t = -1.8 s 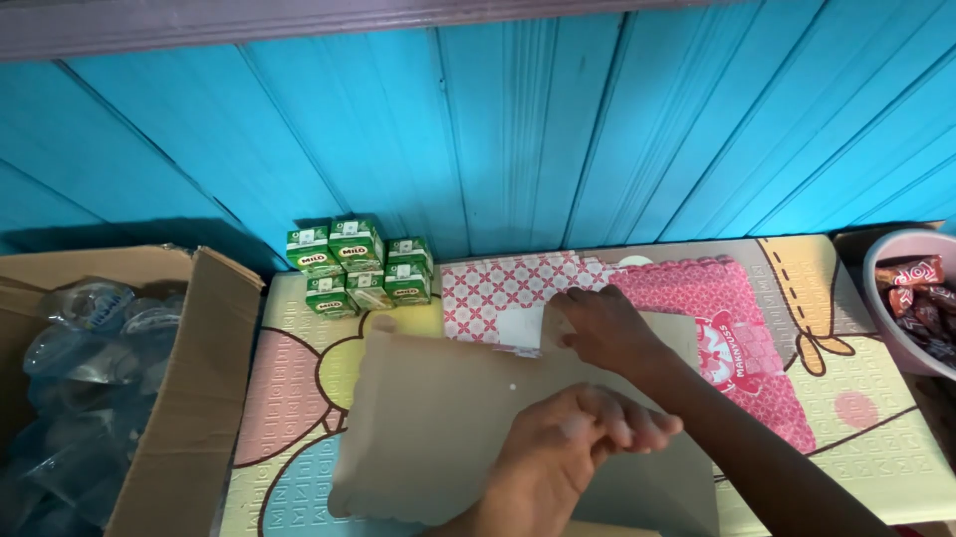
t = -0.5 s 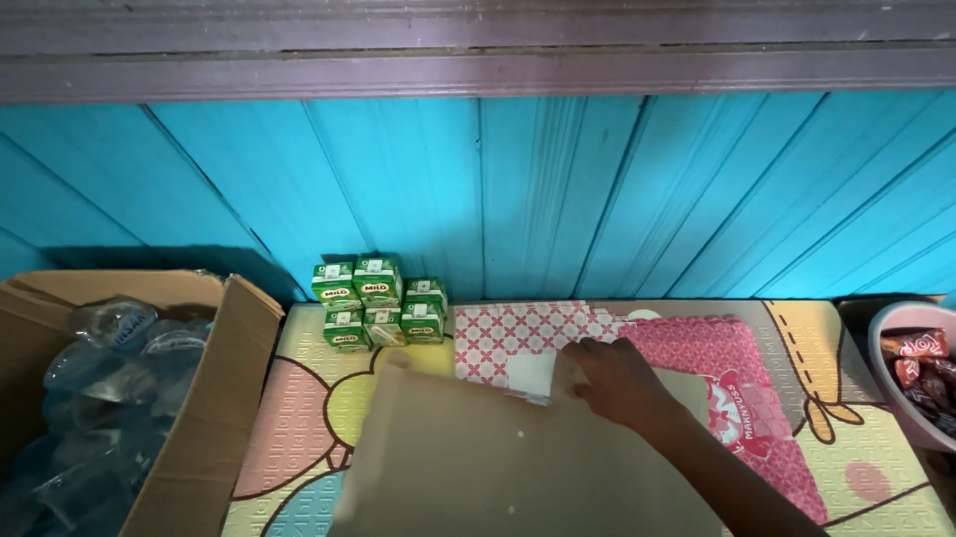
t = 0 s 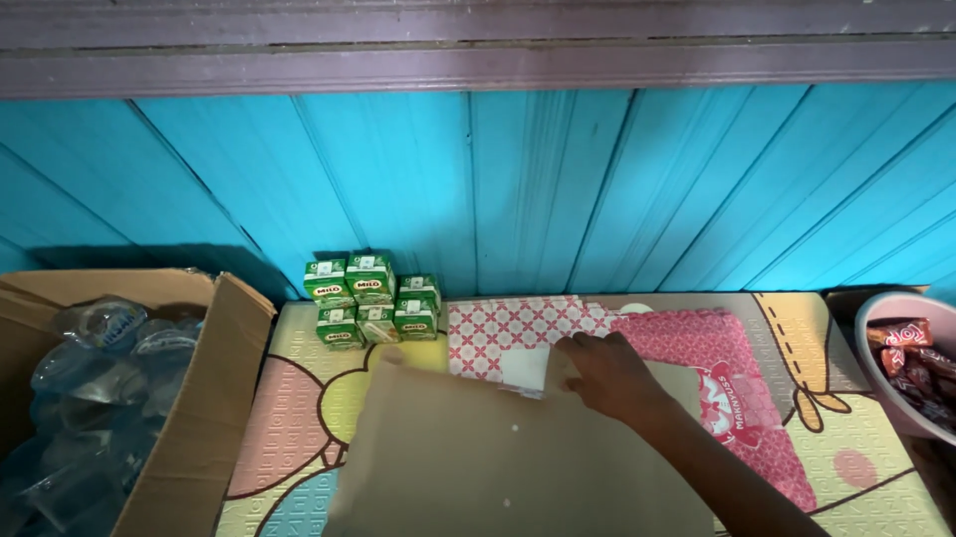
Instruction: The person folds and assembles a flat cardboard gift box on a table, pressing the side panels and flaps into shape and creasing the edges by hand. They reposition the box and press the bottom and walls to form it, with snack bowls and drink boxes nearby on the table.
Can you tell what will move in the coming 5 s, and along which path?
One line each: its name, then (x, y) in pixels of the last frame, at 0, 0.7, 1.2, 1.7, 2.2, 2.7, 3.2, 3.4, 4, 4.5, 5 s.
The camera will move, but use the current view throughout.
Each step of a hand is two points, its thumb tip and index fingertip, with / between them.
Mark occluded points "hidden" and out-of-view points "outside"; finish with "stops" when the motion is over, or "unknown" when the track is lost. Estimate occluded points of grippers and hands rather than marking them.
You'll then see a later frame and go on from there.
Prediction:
right hand: (573, 384)/(560, 348) (577, 385)/(568, 352) (580, 386)/(569, 349) (603, 397)/(593, 352) (597, 396)/(590, 357) (597, 404)/(590, 402) (607, 410)/(592, 401) (609, 412)/(597, 409) (620, 411)/(611, 403) (628, 415)/(621, 411) (635, 419)/(626, 411)

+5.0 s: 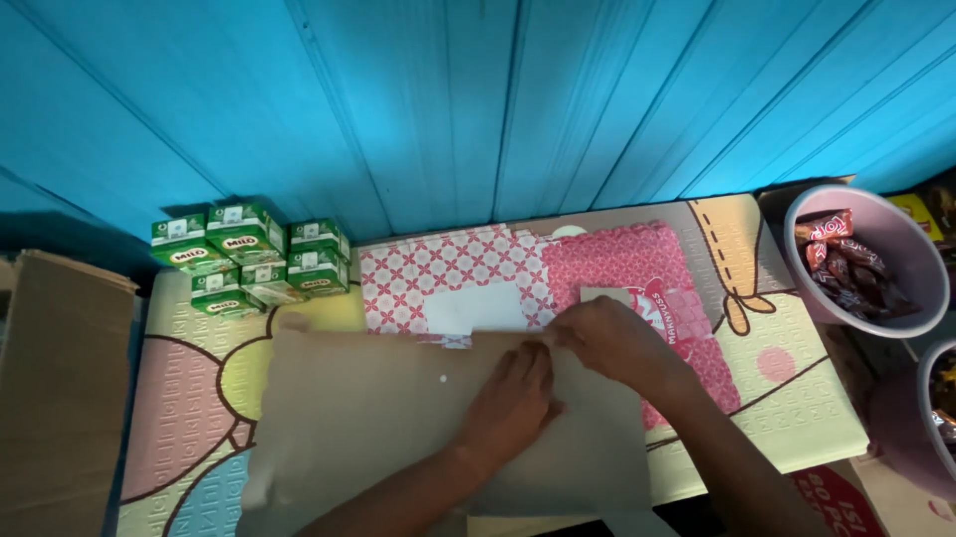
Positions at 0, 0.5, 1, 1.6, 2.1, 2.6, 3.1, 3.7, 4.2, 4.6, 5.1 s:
pink patterned cardboard gift box blank: (450, 422) (450, 423) (454, 424) (463, 427) (452, 424) (448, 424) (448, 425) (493, 428) (576, 410) (606, 412) (611, 407)
left hand: (560, 404)/(540, 360) (567, 411)/(549, 365) (577, 421)/(564, 363) (599, 430)/(583, 358) (580, 433)/(571, 363) (531, 409)/(523, 364) (529, 406)/(521, 366) (522, 408)/(539, 383) (500, 390)/(486, 377) (527, 484)/(510, 474) (474, 351)/(454, 371)
right hand: (565, 341)/(556, 333) (572, 341)/(564, 339) (576, 344)/(570, 338) (601, 355)/(593, 336) (581, 353)/(588, 338) (582, 359)/(575, 341) (577, 371)/(572, 346) (629, 351)/(618, 333) (683, 273)/(667, 257) (539, 293)/(523, 270) (527, 338)/(521, 300)

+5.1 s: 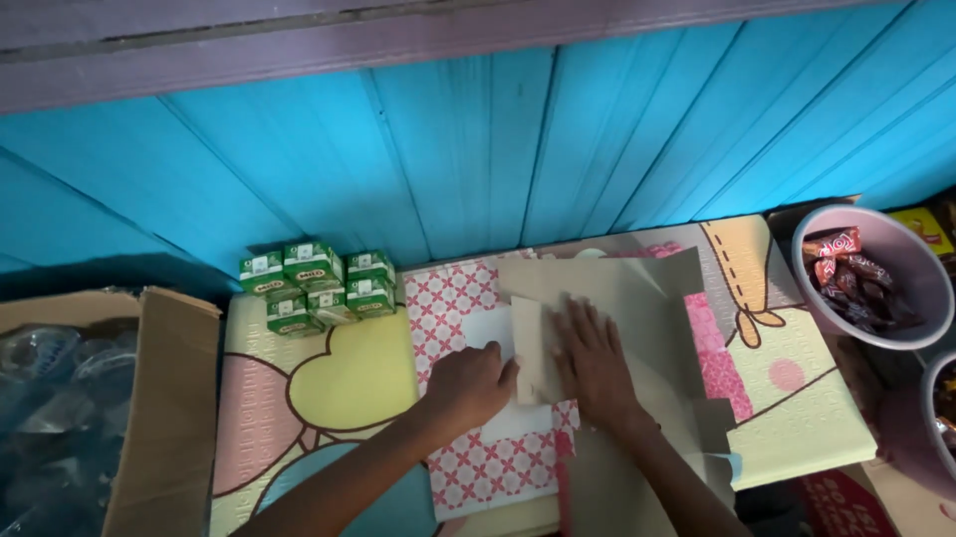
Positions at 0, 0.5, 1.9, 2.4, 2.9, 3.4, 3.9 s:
left hand: (511, 358)/(492, 376) (548, 336)/(534, 351) (544, 357)/(530, 370) (540, 360)/(523, 371) (541, 357)/(529, 372) (552, 357)/(538, 375) (552, 360)/(538, 373)
right hand: (557, 347)/(551, 313) (554, 348)/(549, 310) (554, 360)/(547, 325) (554, 369)/(550, 331) (556, 374)/(552, 345) (555, 376)/(551, 348) (560, 388)/(553, 363)

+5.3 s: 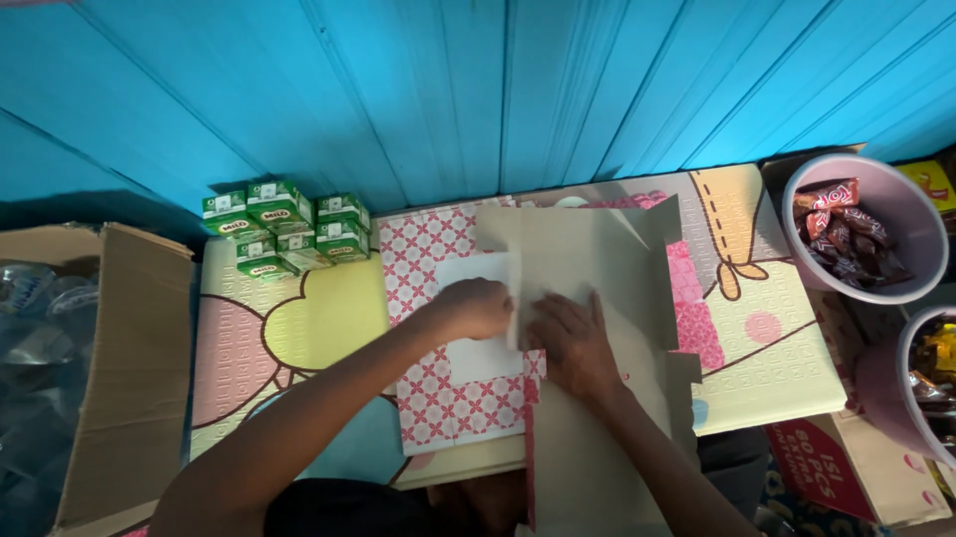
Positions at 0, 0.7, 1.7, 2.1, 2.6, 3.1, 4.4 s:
pink patterned cardboard gift box blank: (602, 368) (600, 370) (602, 368) (604, 370) (604, 369) (603, 368) (635, 371)
left hand: (510, 306)/(496, 324) (528, 302)/(513, 323) (507, 309)/(500, 318) (512, 307)/(500, 323) (524, 308)/(510, 329) (536, 312)/(520, 325) (536, 315)/(538, 309)
right hand: (528, 342)/(530, 327) (526, 359)/(529, 328) (527, 380)/(528, 350) (527, 379)/(531, 350) (530, 372)/(540, 355) (533, 374)/(538, 352) (595, 300)/(604, 265)

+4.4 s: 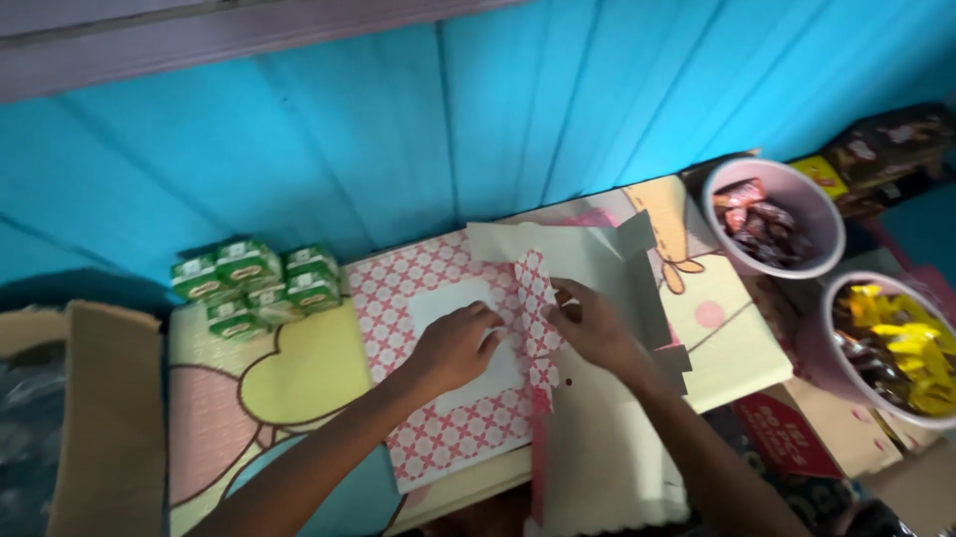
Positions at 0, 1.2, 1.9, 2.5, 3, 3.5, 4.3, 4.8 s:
pink patterned cardboard gift box blank: (595, 373) (730, 332) (634, 251) (521, 324) (513, 323) (516, 324) (517, 321) (508, 324)
left hand: (497, 334)/(499, 329) (529, 375)/(532, 366) (517, 435)/(523, 393) (436, 535)/(443, 504) (498, 496)/(486, 460) (508, 458)/(504, 430) (495, 462)/(493, 436) (467, 477)/(451, 429)
right hand: (548, 312)/(552, 280) (800, 253)/(784, 224) (741, 301)/(694, 290) (538, 447)/(525, 430) (546, 443)/(530, 411) (546, 443)/(523, 411) (527, 447)/(503, 422) (503, 455)/(481, 431)

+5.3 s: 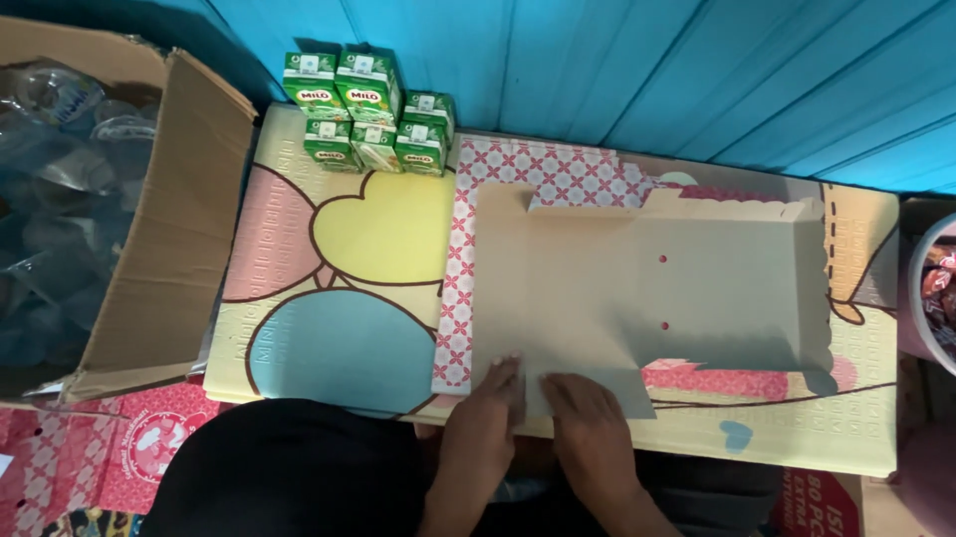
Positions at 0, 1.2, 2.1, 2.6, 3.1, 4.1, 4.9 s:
left hand: (496, 425)/(519, 366) (516, 419)/(523, 376) (522, 420)/(525, 373) (525, 422)/(525, 371) (527, 421)/(524, 372) (547, 437)/(551, 384) (549, 434)/(567, 387)
right hand: (552, 421)/(543, 383) (602, 421)/(584, 387) (644, 428)/(633, 389) (620, 426)/(608, 390) (583, 421)/(573, 386) (635, 479)/(649, 474) outside

